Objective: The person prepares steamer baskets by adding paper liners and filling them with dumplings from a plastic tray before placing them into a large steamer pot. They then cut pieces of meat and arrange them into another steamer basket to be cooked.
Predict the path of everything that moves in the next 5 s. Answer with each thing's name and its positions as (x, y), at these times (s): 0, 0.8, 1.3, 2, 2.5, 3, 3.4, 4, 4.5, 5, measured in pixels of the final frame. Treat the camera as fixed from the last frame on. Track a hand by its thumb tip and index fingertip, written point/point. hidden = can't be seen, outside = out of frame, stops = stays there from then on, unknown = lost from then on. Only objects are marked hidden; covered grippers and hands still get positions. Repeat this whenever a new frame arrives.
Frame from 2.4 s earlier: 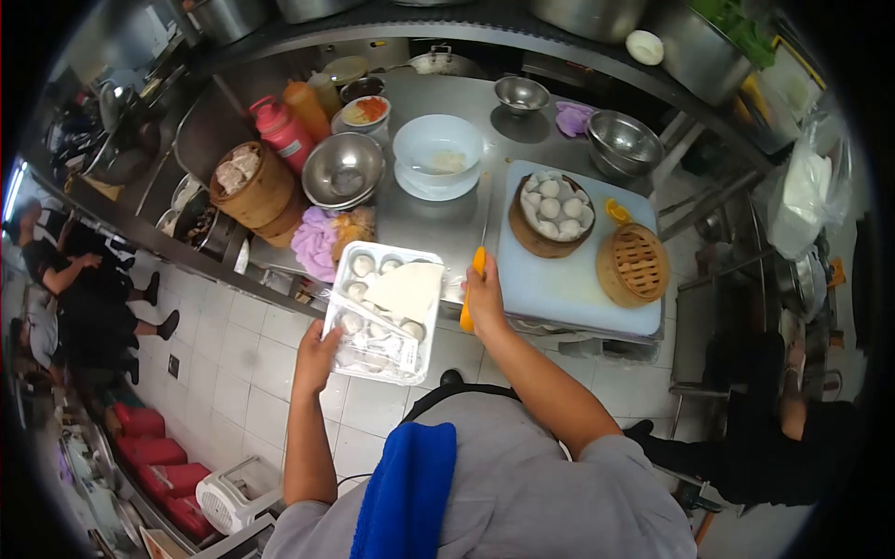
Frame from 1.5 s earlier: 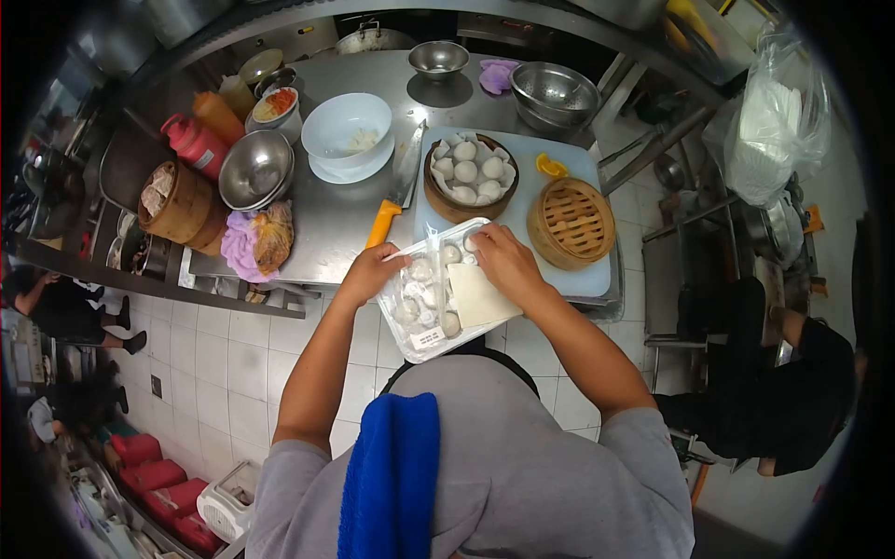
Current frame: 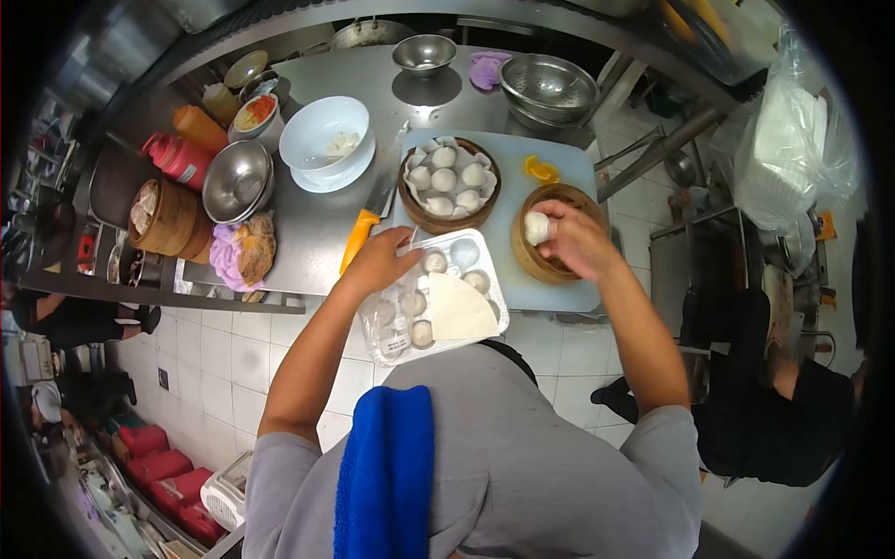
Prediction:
round perforated paper liner: (459, 307) (446, 318) (443, 242) (418, 232) (424, 205) (466, 202) (545, 230) (563, 235) (551, 230) (551, 230)
folded white paper liner: hidden hidden hidden hidden (388, 227) (391, 241) (311, 246) stops
white dumpling: (536, 226) hidden hidden (506, 263) hidden hidden hidden hidden hidden hidden
left hand: (419, 256)/(409, 231) (426, 292)/(422, 279) (449, 278)/(435, 245) (370, 225)/(383, 230) (333, 225)/(349, 223) (356, 240)/(354, 232) (293, 243)/(275, 230) (560, 201)/(567, 175) unknown
right hand: (548, 224)/(533, 215) (457, 306)/(460, 290) (444, 262)/(454, 260) (473, 260)/(477, 220) (472, 212)/(464, 211) (508, 188)/(497, 189) (597, 217)/(604, 221) (617, 231)/(619, 219) outside unknown

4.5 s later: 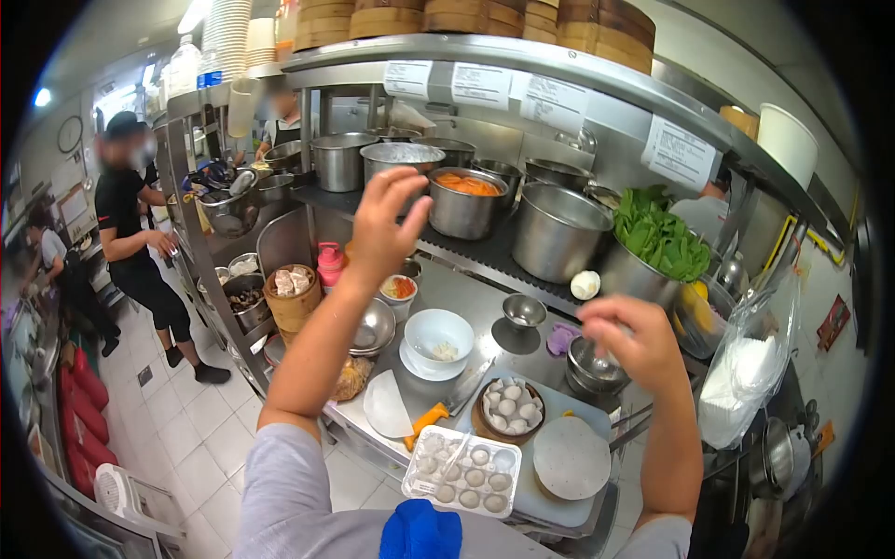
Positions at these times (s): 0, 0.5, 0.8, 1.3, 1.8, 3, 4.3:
printed paper order tickets: (480, 85) (480, 85) (480, 85) (465, 113) (598, 136) (694, 187) hidden
white dumpling: hidden (481, 140) (481, 132) (472, 164) hidden hidden (622, 460)
left hand: (428, 203)/(423, 182) (392, 120)/(367, 78) (412, 109)/(397, 61) (450, 153)/(447, 117) (569, 206)/(577, 148) (595, 183)/(609, 160) (525, 443)/(537, 434)
right hand: (591, 327)/(586, 319) (483, 96)/(483, 106) (486, 93)/(489, 96) (475, 123)/(469, 122) (610, 157)/(611, 153) (714, 192)/(705, 184) (626, 463)/(621, 456)

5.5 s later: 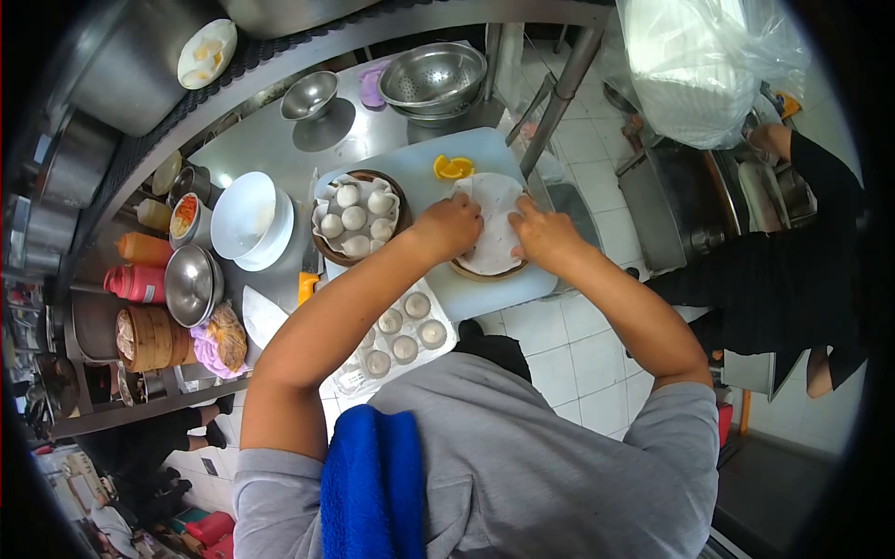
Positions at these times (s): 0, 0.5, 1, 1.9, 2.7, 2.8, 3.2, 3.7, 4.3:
white plastic dumpling tray: (392, 333) (392, 333) (392, 333) (376, 326) (378, 325) (380, 325) (380, 324) (379, 322) (361, 345)
white dumpling: hidden hidden (536, 199) (484, 227) stops
white dumpling: hidden hidden hidden (381, 323) (387, 321) (389, 324) (390, 324) (506, 246) (507, 246)
left hand: (461, 242)/(469, 225) (475, 237)/(478, 225) (474, 240)/(478, 223) (340, 342)/(300, 328) (339, 345)/(299, 328) (339, 345)/(300, 327) (342, 346)/(301, 326) (349, 304)/(335, 280) (332, 328)/(317, 330)
right hand: (517, 255)/(516, 223) (509, 249)/(509, 218) (522, 204)/(518, 196) (389, 330)/(376, 311) (392, 332)/(380, 320) (393, 331)/(381, 320) (393, 335)/(380, 314) (504, 251)/(503, 232) (348, 328)/(360, 309)

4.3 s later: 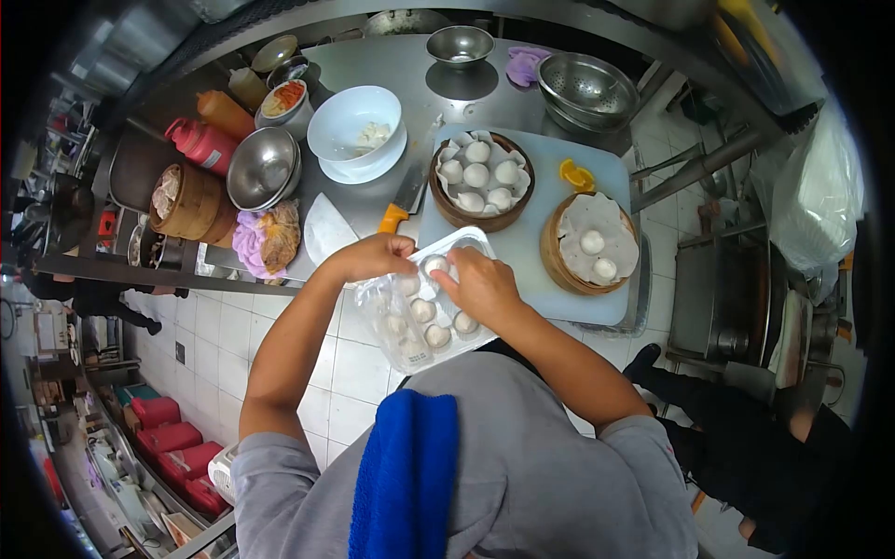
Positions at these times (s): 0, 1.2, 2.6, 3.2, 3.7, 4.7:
white plastic dumpling tray: (431, 300) (465, 309) (471, 314) (471, 312) (472, 313) (455, 306)
white dumpling: (436, 266) (617, 248) hidden (619, 247) stops
white dumpling: hidden (464, 258) (606, 217) stops
white dumpling: hidden (495, 258) (501, 261) (497, 258) (501, 260) (578, 216)
white dumpling: hidden (496, 290) (500, 295) (499, 293) (501, 294) (477, 272)
left hand: (416, 272)/(399, 267) (424, 297)/(434, 284) (435, 271)/(451, 266) (434, 269)/(452, 266) (433, 268)/(451, 266) (408, 306)/(426, 282)
right hand: (436, 278)/(454, 265) (623, 255)/(618, 233) (611, 224)/(614, 201) (506, 274)/(506, 258) (508, 270)/(512, 248) (465, 283)/(485, 273)

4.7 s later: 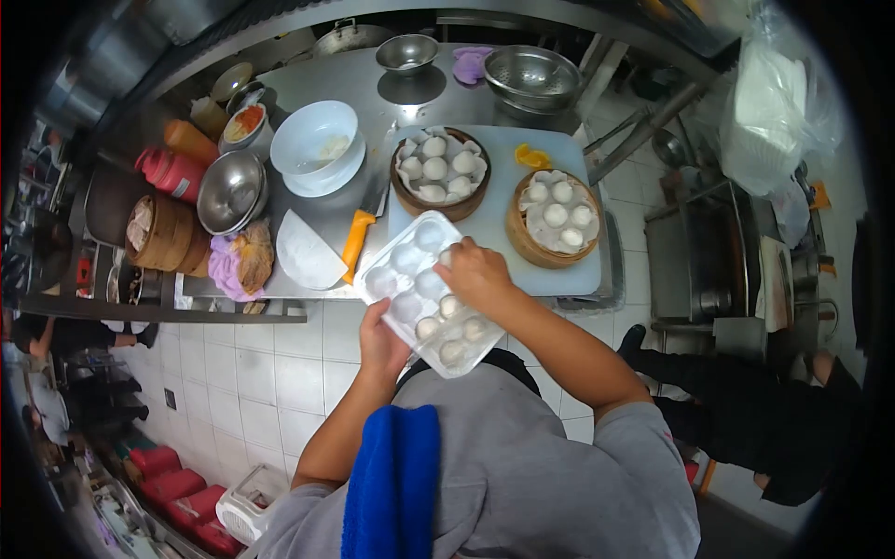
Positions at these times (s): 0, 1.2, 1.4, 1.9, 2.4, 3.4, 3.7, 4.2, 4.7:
white plastic dumpling tray: (432, 293) (448, 293) (447, 292) (437, 300) (425, 244) (424, 239) (424, 239) (424, 239) hidden
light bamboo steamer basket: (554, 219) (554, 219) (554, 219) (554, 219) (554, 219) (557, 221) (595, 243) (696, 210) (709, 88)
dark bamboo steamer basket with dumplings: (439, 172) (439, 172) (439, 172) (438, 173) (582, 165) (732, 259) (734, 219) (732, 121) (749, 81)
round perforated paper liner: (558, 212) (558, 212) (558, 212) (558, 212) (558, 212) (545, 215) (587, 238) (693, 207) (706, 88)
white dumpling: (555, 215) (555, 215) (555, 215) (555, 215) (555, 216) (554, 218) (591, 240) (696, 209) (712, 86)
white dumpling: (449, 260) (539, 222) (536, 220) (532, 220) hidden hidden hidden hidden hidden
left hand: (387, 299)/(401, 276) (405, 314)/(410, 299) (402, 316)/(405, 299) (389, 330)/(403, 323) (391, 293)/(401, 289) (511, 212)/(501, 221) (559, 237)/(550, 240) (679, 196)/(668, 190) (692, 74)/(687, 72)
right hand: (439, 271)/(456, 259) (544, 236)/(546, 221) (541, 226)/(541, 213) (457, 215)/(461, 198) (619, 243)/(627, 217) (738, 295)/(744, 285) (744, 250)/(748, 241) (751, 148)/(750, 141) (762, 98)/(761, 94)

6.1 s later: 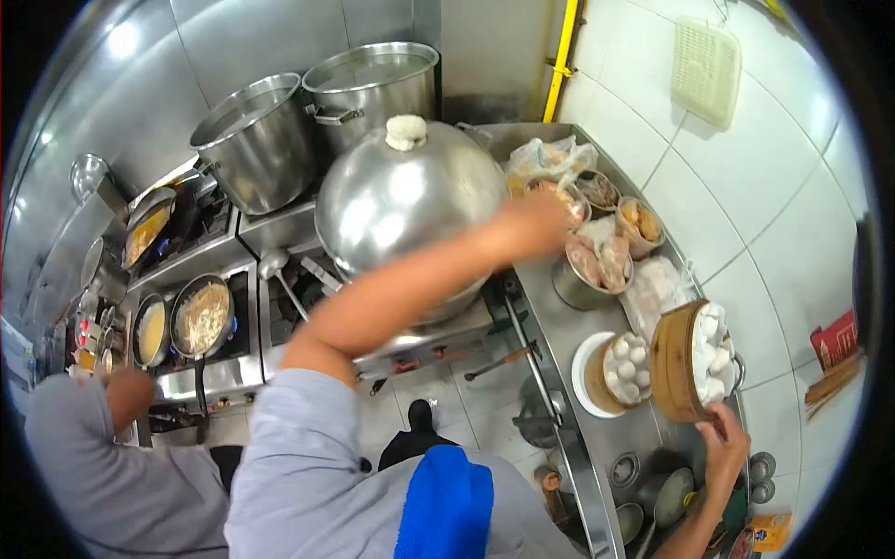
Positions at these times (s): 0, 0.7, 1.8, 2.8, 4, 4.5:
light bamboo steamer basket: (621, 372) (621, 372) (621, 372) hidden (365, 195) hidden
dark bamboo steamer basket with dumplings: (695, 361) (599, 303) (360, 211) (366, 201) hidden hidden
round perforated paper liner: (628, 368) (628, 368) (628, 368) hidden (365, 188) hidden
domed steel steamer lid: (411, 203) (414, 178) (279, 63) hidden (262, 105) (374, 138)
white dumpling: (626, 370) hidden hidden hidden (367, 191) hidden
left hand: (561, 247)/(549, 229) (427, 110)/(443, 93) (278, 3)/outside unknown
right hand: (705, 430)/(714, 411) (639, 377)/(644, 350) (373, 231)/(379, 224) unknown

